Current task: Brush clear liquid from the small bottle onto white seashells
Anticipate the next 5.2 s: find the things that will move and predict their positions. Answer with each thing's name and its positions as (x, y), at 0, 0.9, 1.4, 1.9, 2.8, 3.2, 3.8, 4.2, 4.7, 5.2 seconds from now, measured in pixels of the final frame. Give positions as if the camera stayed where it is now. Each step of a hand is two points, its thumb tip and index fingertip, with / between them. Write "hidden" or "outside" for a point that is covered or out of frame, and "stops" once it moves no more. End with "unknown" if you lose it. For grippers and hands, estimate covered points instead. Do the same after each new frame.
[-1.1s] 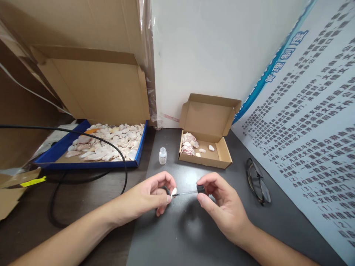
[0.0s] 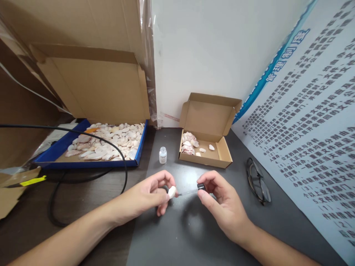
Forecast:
left hand: (179, 194)/(173, 190) (180, 196)/(171, 192) (179, 195)/(172, 190) (179, 195)/(171, 190) (180, 194)/(172, 191) (180, 193)/(173, 191) (177, 191)/(174, 189) (173, 185)/(173, 189) (174, 191)/(173, 189) (173, 190)/(173, 190)

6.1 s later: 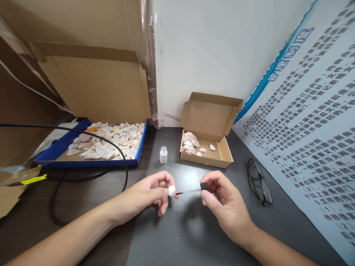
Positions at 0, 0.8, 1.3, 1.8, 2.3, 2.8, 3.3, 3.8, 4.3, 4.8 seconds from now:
left hand: (178, 192)/(172, 191) (179, 193)/(179, 192) (181, 200)/(174, 192) (171, 206)/(183, 196) (169, 205)/(180, 197) (173, 203)/(177, 199) stops

